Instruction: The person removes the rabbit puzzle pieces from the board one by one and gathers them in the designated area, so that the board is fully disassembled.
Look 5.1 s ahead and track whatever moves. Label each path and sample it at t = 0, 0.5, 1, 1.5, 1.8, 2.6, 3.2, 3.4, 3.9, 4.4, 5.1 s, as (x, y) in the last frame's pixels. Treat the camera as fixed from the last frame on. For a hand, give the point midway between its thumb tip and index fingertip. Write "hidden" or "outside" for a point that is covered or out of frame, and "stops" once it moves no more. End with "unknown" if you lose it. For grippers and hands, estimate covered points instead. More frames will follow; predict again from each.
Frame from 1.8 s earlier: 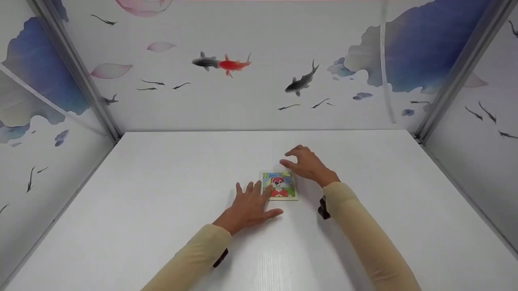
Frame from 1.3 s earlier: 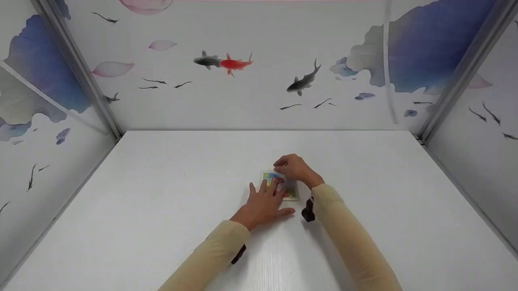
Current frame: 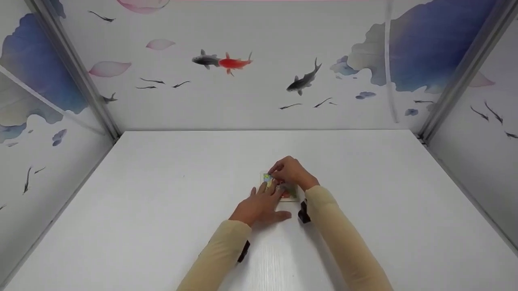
green and blue tree corner puzzle piece: (267, 177) (267, 176) (267, 177) (267, 176) (268, 175) (313, 177) stops
right hand: (275, 176) (275, 172) (275, 173) (273, 174) (274, 171) (318, 173) (313, 172) (305, 168) (283, 172) (279, 176) (281, 172)

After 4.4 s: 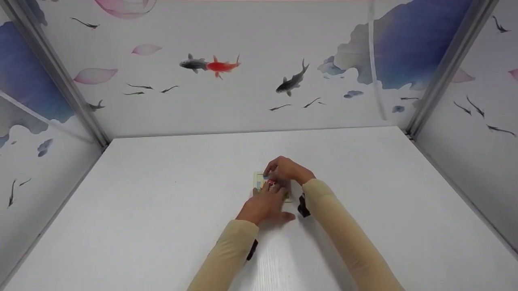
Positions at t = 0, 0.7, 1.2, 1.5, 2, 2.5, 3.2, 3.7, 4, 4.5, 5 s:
blue sky puzzle piece with red ear tips: (269, 177) (269, 175) (286, 170) (308, 171) (320, 177) stops
right hand: (271, 177) (274, 173) (290, 167) (311, 168) (323, 174) (321, 175) (293, 169) (283, 180) (283, 181) (284, 180) (291, 168)

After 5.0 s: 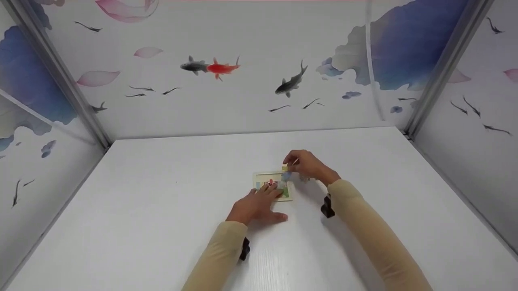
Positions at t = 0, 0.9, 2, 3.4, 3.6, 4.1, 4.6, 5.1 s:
yellow sun corner puzzle piece: (287, 174) (334, 175) hidden (333, 176) stops
light blue edge puzzle piece with orange detail: (260, 185) (260, 185) (260, 185) (259, 186) (259, 185) (260, 184) (276, 171) (305, 188)
right hand: (290, 168) (336, 170) (297, 165) (268, 183) (268, 184) (267, 183) (285, 168) (310, 185)

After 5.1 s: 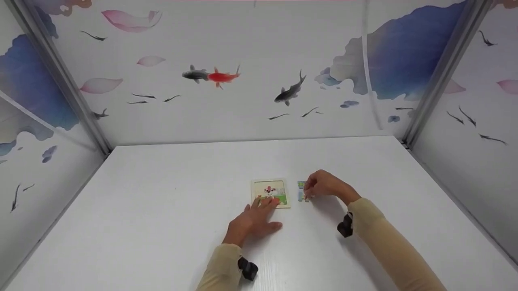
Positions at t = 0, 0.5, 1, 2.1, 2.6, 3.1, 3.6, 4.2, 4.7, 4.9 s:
rabbit face puzzle piece: (270, 191) (270, 191) (270, 191) (271, 193) (270, 192) (286, 184) (313, 190) (319, 194) stops
right hand: (309, 193) (310, 197) (289, 180) (273, 187) (274, 185) (290, 176) (316, 185) (324, 193) (310, 188) (299, 188)

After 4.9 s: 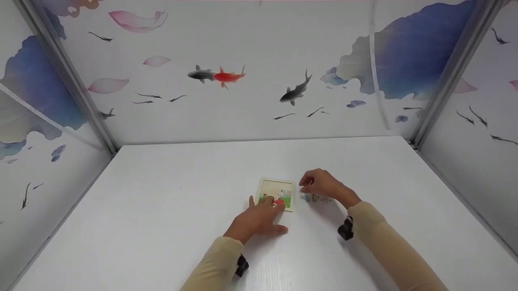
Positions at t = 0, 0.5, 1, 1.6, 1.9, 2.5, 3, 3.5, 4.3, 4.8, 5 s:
pale blue and white edge puzzle piece: (286, 194) (286, 192) (284, 191) (303, 180) (324, 183) (340, 196) stops
left hand: (289, 217) (289, 218) (289, 216) (289, 218) (289, 218) (289, 218) (291, 217) (300, 223) unknown
right hand: (304, 189) (291, 192) (291, 190) (308, 178) (330, 183) (343, 194) (344, 194) (317, 182) (277, 187) (271, 194) (269, 195)

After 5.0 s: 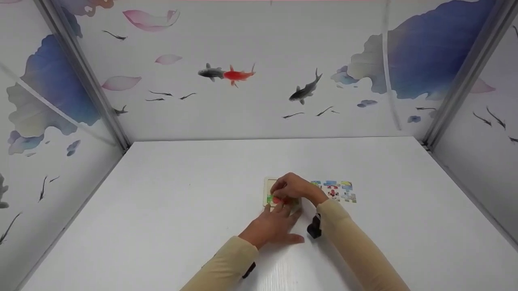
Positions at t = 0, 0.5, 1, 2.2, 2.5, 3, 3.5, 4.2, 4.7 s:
green and red corner puzzle piece: (271, 199) (272, 195) (296, 191) (321, 207) stops
red rabbit body puzzle piece: (280, 201) (280, 201) (280, 201) (280, 201) (280, 201) (280, 201) (281, 199) (284, 191) (318, 198)
right hand: (277, 194) (277, 189) (301, 185) (322, 200) (309, 192) (294, 188) (289, 196) (292, 189) (326, 195)

